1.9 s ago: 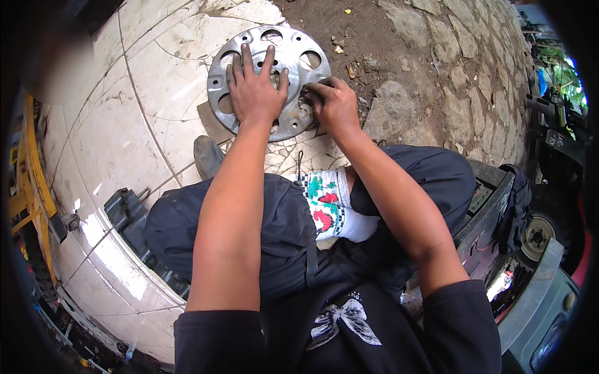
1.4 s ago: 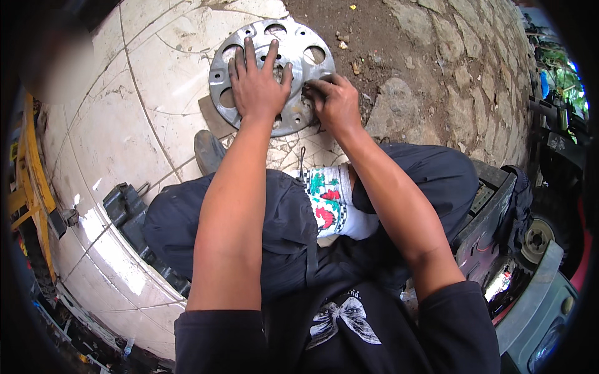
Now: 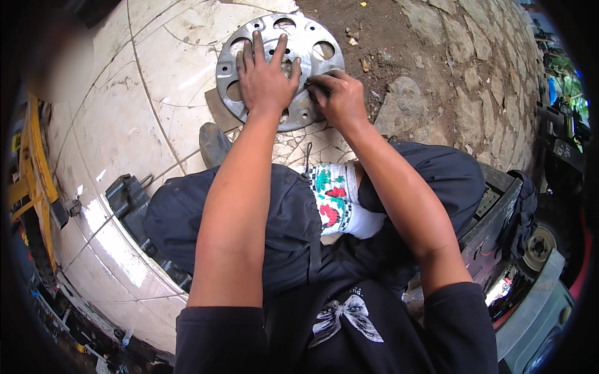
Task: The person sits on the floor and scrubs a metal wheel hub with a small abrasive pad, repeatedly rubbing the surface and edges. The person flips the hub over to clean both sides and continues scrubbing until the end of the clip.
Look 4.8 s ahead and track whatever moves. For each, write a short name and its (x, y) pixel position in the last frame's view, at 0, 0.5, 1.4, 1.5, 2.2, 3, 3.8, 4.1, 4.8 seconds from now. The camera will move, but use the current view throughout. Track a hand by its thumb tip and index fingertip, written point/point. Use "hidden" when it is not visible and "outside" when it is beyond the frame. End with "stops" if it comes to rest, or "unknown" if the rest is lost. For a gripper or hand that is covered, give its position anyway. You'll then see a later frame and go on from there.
round perforated metal hub plate: (280, 69) (280, 69) (278, 76) (284, 81) (274, 81) (284, 81) (294, 84) (306, 97) (306, 97)
small brown abrasive pad: (311, 85) (303, 102) (410, 68) (434, 94) (417, 76) (417, 76) (390, 74) (368, 90) (357, 94)
left hand: (297, 57)/(285, 32) (297, 58)/(285, 32) (282, 65)/(264, 38) (275, 75)/(251, 45) (290, 103)/(267, 70) (305, 94)/(276, 56) (316, 86)/(298, 60) (364, 112)/(358, 89) (349, 96)/(348, 87)
right hand: (310, 92)/(308, 84) (307, 102)/(305, 94) (402, 73)/(406, 59) (433, 90)/(430, 77) (425, 61)/(418, 58) (427, 62)/(421, 61) (385, 73)/(387, 62) (364, 97)/(367, 80) (369, 97)/(368, 77)

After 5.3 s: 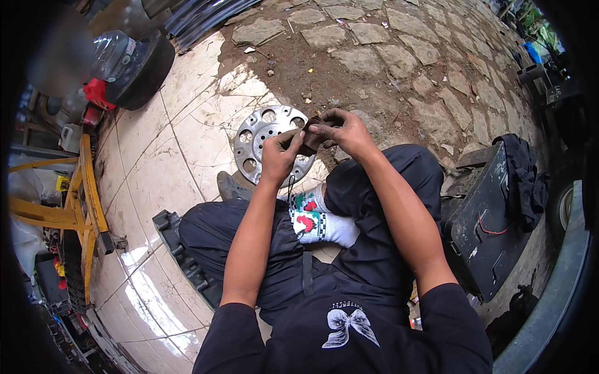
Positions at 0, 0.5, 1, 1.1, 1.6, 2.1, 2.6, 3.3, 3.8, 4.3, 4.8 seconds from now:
small brown abrasive pad: (311, 136) (309, 135) (311, 136) (311, 138) (310, 136) (310, 134) (306, 135) (318, 122) (308, 137) (309, 142) (309, 147)
left hand: (303, 136)/(303, 133) (299, 134)/(301, 133) (301, 134)/(304, 128) (301, 134)/(303, 127) (300, 135)/(303, 129) (301, 140)/(300, 130) (304, 142)/(299, 132) (283, 129)/(274, 123) (285, 135)/(274, 123) stops
right hand: (311, 129)/(317, 123) (312, 132)/(314, 120) (315, 129)/(314, 123) (316, 132)/(314, 125) (317, 135)/(311, 126) (310, 134)/(308, 133) (309, 137)/(308, 131) (317, 124)/(320, 116) (307, 139)/(308, 134) (307, 139)/(309, 138) (307, 143)/(308, 139)

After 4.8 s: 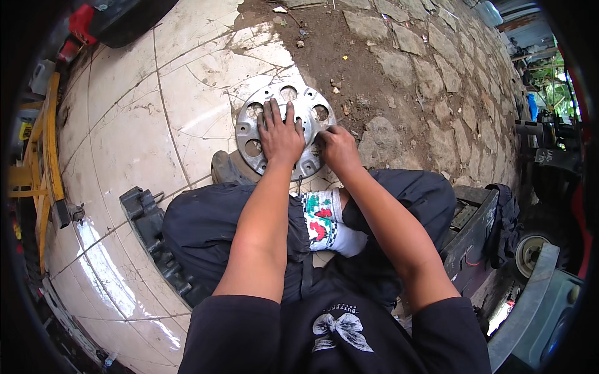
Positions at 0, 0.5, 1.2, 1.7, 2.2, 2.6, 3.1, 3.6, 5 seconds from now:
small brown abrasive pad: (320, 138) (320, 124) (317, 136) (317, 134) (321, 122) (324, 133) (327, 129) (328, 123) (331, 121)
right hand: (318, 133)/(320, 130) (319, 127)/(321, 124) (317, 135)/(317, 129) (317, 131)/(319, 125) (319, 125)/(322, 119) (323, 130)/(326, 123) (326, 127)/(328, 122) (327, 124)/(331, 118) (330, 120)/(334, 115)

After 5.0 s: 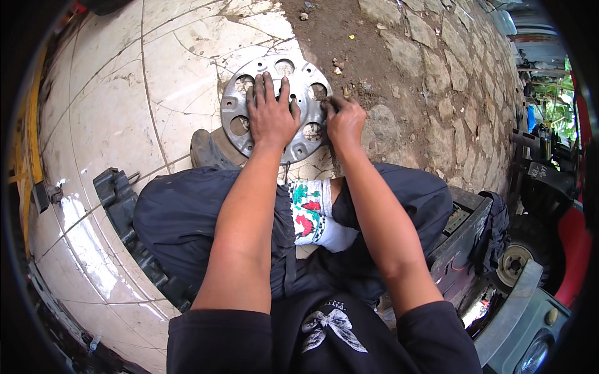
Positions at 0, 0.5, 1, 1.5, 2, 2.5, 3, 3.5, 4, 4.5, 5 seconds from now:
left hand: (292, 104)/(283, 79) (309, 110)/(295, 78) (307, 112)/(295, 79) (306, 112)/(293, 79) (307, 112)/(293, 80) (307, 111)/(293, 79) (307, 108)/(294, 76) (307, 107)/(295, 76) (307, 107)/(294, 76) (305, 107)/(292, 76) (297, 104)/(285, 75)

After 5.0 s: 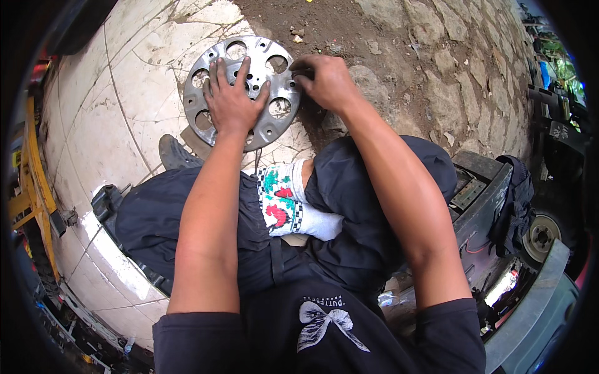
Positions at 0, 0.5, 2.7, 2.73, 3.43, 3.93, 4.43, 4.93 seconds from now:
small brown abrasive pad: (299, 73) (288, 79) (304, 66) (304, 64) (303, 45) (309, 51) (302, 64) (289, 77)
left hand: (268, 83)/(248, 57) (270, 85)/(251, 58) (267, 87)/(253, 61) (267, 88)/(253, 61) (270, 87)/(255, 58) (272, 88)/(249, 64) (264, 88)/(254, 74) (264, 92)/(258, 78)
right hand: (301, 78)/(297, 67) (295, 83)/(288, 78) (298, 68)/(308, 63) (298, 66)/(309, 62) (292, 50)/(305, 47) (300, 51)/(311, 48) (299, 70)/(302, 58) (292, 73)/(291, 67)

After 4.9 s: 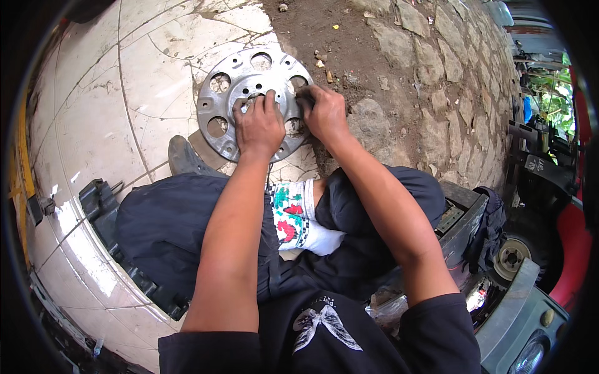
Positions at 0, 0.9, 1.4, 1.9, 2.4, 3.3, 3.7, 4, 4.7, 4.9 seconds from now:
round perforated metal hub plate: (256, 104) (256, 104) (256, 104) (260, 101) (273, 114) (276, 125) (265, 124) (263, 122) (266, 116) (268, 115)
small brown abrasive pad: (302, 96) (299, 109) (297, 121) (356, 88) (370, 108) (335, 118) (337, 122) (337, 105) (343, 109) (345, 110)
left hand: (275, 107)/(272, 92) (276, 108)/(272, 92) (273, 109)/(272, 91) (275, 98)/(265, 84) (265, 91)/(264, 73) (300, 159)/(296, 96) (290, 143)/(309, 111) (291, 148)/(312, 122) (289, 148)/(309, 127) (296, 150)/(313, 130)
right hand: (306, 93)/(307, 88) (303, 104)/(300, 99) (297, 118)/(294, 113) (364, 71)/(362, 69) (379, 87)/(373, 84) (345, 100)/(335, 95) (342, 110)/(339, 104) (327, 104)/(332, 97) (327, 102)/(333, 108) (333, 100)/(336, 105)

